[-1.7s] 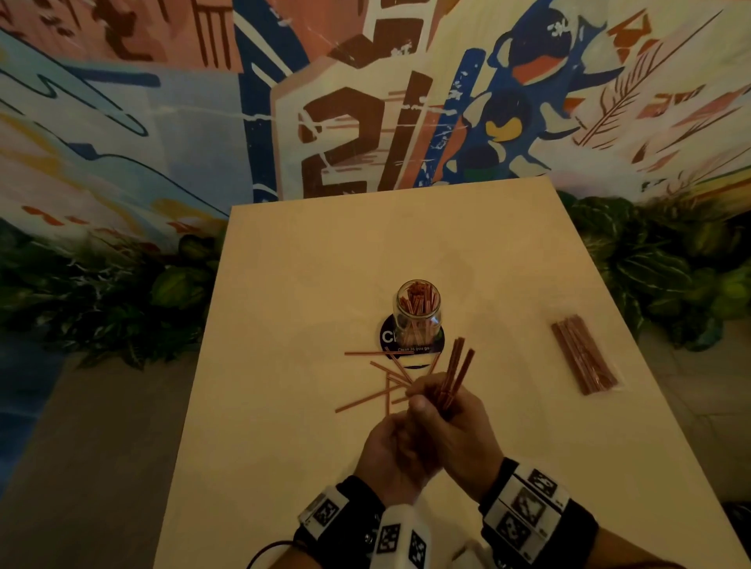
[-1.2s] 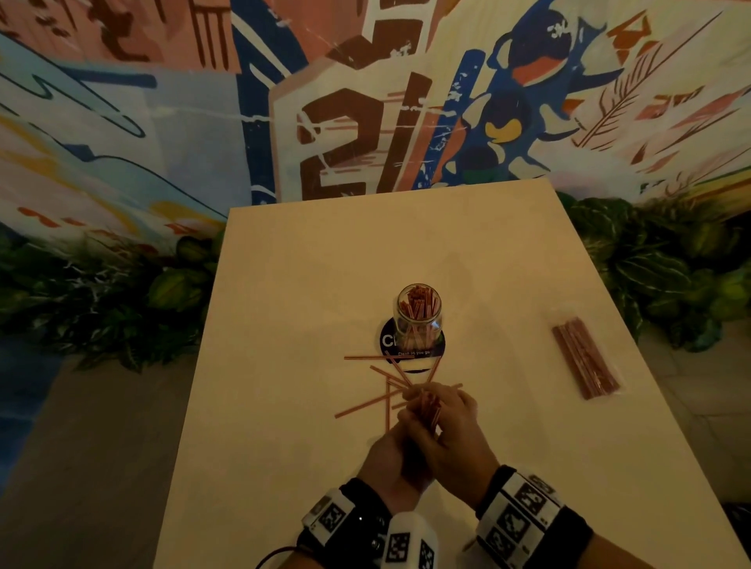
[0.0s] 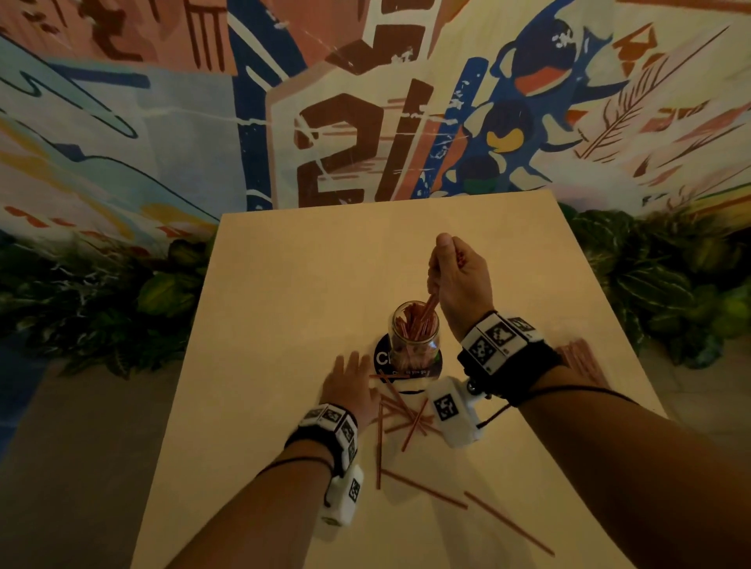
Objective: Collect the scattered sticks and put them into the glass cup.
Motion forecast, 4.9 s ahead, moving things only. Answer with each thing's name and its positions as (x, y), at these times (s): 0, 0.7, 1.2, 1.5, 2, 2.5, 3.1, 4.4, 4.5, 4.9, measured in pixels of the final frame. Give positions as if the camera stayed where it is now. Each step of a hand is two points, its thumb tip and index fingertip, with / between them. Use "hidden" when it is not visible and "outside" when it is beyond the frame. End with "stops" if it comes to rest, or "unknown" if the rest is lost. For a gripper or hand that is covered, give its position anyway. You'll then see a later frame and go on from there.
small bunch of red sticks: (426, 313) (409, 306) hidden hidden hidden hidden hidden hidden hidden hidden
thin red stick: (509, 523) (509, 523) (509, 523) (509, 523) (509, 523) (479, 523) (488, 473) (483, 426) (474, 435) (468, 431)
handful of thin red sticks: (399, 413) (399, 429) (400, 431) (411, 443) (411, 443) (431, 457) (415, 462) (428, 436) (424, 439) (409, 424)
left hand: (376, 386)/(366, 353) (393, 443)/(381, 407) (394, 468)/(378, 433) (385, 487)/(362, 442) (386, 478)/(387, 467) (404, 475)/(401, 468) (368, 481)/(378, 453) (408, 444)/(404, 434) (401, 446)/(395, 439) (397, 446)/(392, 448)
right hand: (440, 234)/(433, 265) (387, 286)/(385, 293) (386, 310)/(420, 268) (389, 340)/(402, 295) (505, 444)/(504, 408) (491, 568)/(485, 555) (483, 479)/(490, 476) (477, 440)/(479, 443) (474, 445)/(475, 447) (472, 443)/(478, 438)

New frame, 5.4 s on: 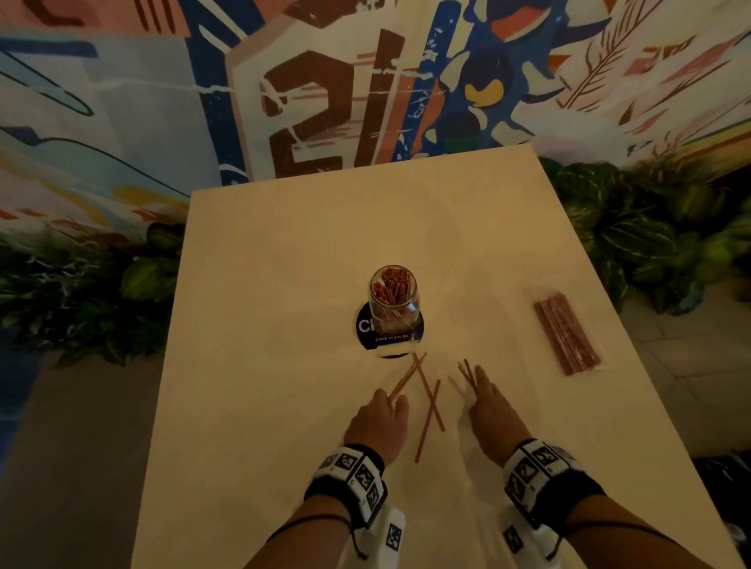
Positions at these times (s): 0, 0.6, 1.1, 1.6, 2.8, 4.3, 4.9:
thin red stick: (472, 377) (434, 383) (412, 384) (435, 360) hidden hidden hidden
handful of thin red sticks: (401, 382) (402, 398) (359, 380) (389, 378) (403, 362) hidden hidden
left hand: (405, 395)/(390, 407) (398, 413)/(386, 411) (363, 397)/(370, 411) (365, 373)/(401, 401) (366, 363)/(421, 374) unknown
right hand: (473, 404)/(473, 369) (428, 399)/(438, 395) (430, 395)/(428, 390) (424, 366)/(418, 374) (378, 380)/(381, 371) unknown

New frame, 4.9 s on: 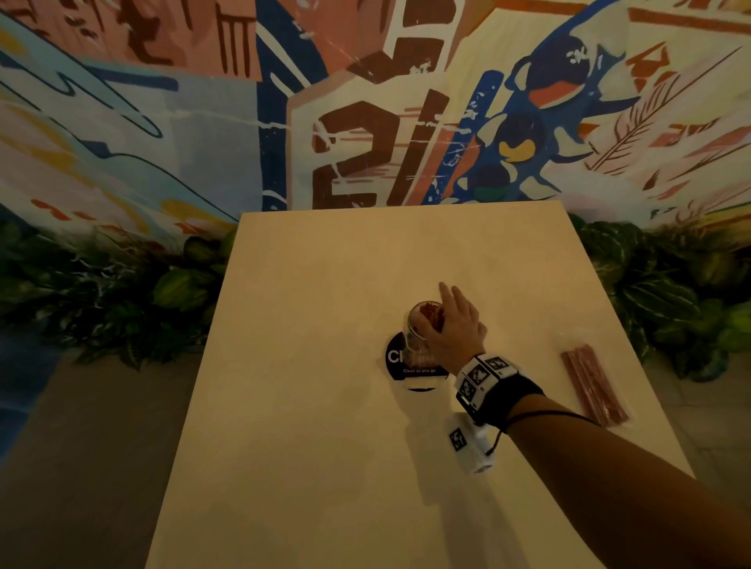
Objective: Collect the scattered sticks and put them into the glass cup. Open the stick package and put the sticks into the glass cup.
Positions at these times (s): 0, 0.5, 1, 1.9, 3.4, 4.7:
clear plastic stick bag: (594, 381) (594, 381) (594, 381) hidden (470, 518) (459, 479)
thick bundle of red sticks: (594, 385) (594, 385) (594, 385) hidden hidden (442, 479)

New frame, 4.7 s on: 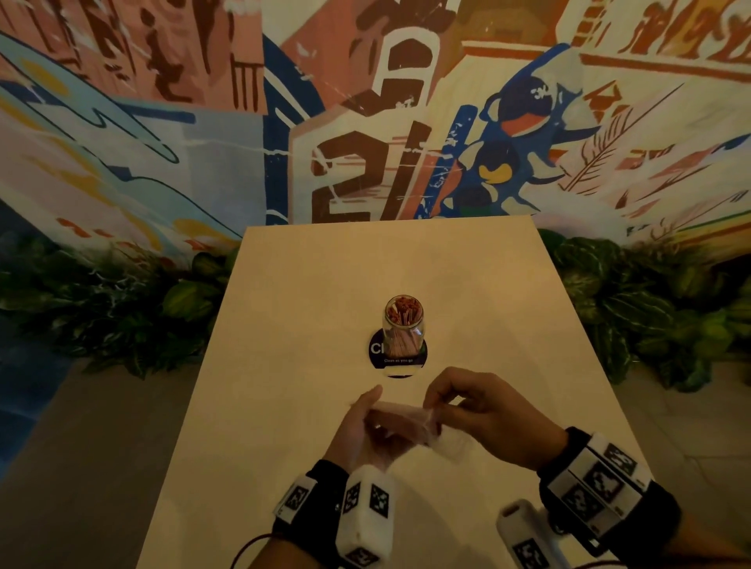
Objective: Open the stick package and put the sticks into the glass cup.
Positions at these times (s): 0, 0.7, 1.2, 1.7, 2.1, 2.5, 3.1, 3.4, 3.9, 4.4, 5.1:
clear plastic stick bag: (413, 424) (396, 383) (398, 380) (391, 375) (397, 375) (398, 383) (389, 394) (389, 398) (375, 385) (374, 381) (370, 372)
thick bundle of red sticks: (399, 424) (404, 390) (406, 383) (407, 374) (414, 373) (414, 386) (407, 393) (405, 396) (397, 390) (397, 388) (394, 381)
left hand: (383, 388)/(397, 409) (407, 364)/(387, 345) (397, 366)/(388, 362) (387, 369)/(390, 368) (416, 374)/(416, 361) (407, 382)/(413, 373) (396, 396)/(400, 377) (395, 417)/(398, 382) (382, 388)/(383, 377) (379, 381)/(372, 378) (378, 366)/(376, 349)
right hand: (430, 409)/(426, 412) (435, 383)/(400, 386) (426, 382)/(422, 382) (440, 357)/(425, 358) (430, 355)/(411, 359) (427, 362)/(414, 365) (428, 370)/(421, 369) (427, 374)/(417, 374) (420, 385)/(415, 379) (430, 373)/(423, 378) (424, 357)/(400, 361)

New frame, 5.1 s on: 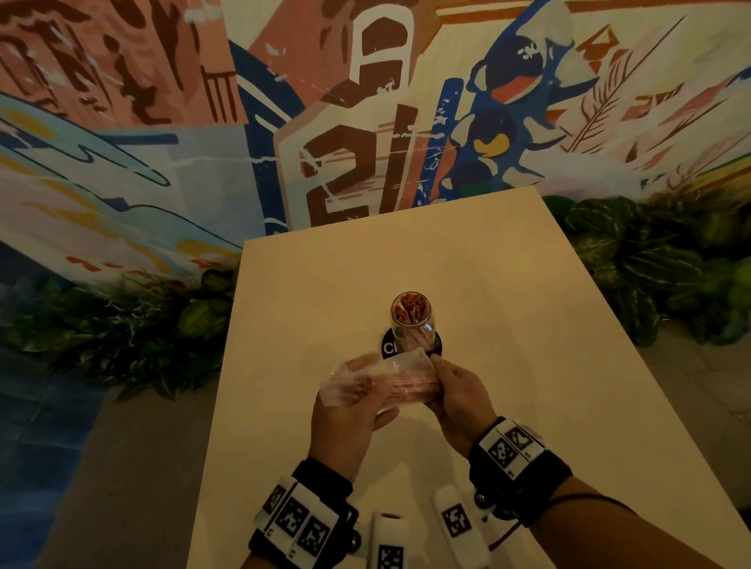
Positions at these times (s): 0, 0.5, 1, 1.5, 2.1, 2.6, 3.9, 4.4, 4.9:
clear plastic stick bag: (381, 381) (402, 384) (404, 368) (395, 374) (353, 386) (375, 419) (425, 482) (430, 473) (430, 473)
thick bundle of red sticks: (407, 387) (424, 389) (429, 370) (430, 378) (462, 395) (507, 429) (509, 465) (544, 470) (483, 430)
left hand: (387, 376)/(383, 359) (416, 379)/(418, 370) (422, 385)/(411, 332) (398, 392)/(408, 361) (345, 389)/(351, 369) (361, 408)/(361, 402) (433, 469)/(419, 457) (439, 446)/(395, 425) (499, 458)/(478, 407)
right hand: (437, 357)/(412, 363) (445, 354)/(421, 363) (442, 332)/(419, 337) (458, 346)/(446, 361) (510, 351)/(492, 365) (534, 351)/(522, 372) (474, 390)/(481, 381) (515, 388)/(518, 391) (468, 346)/(463, 353)

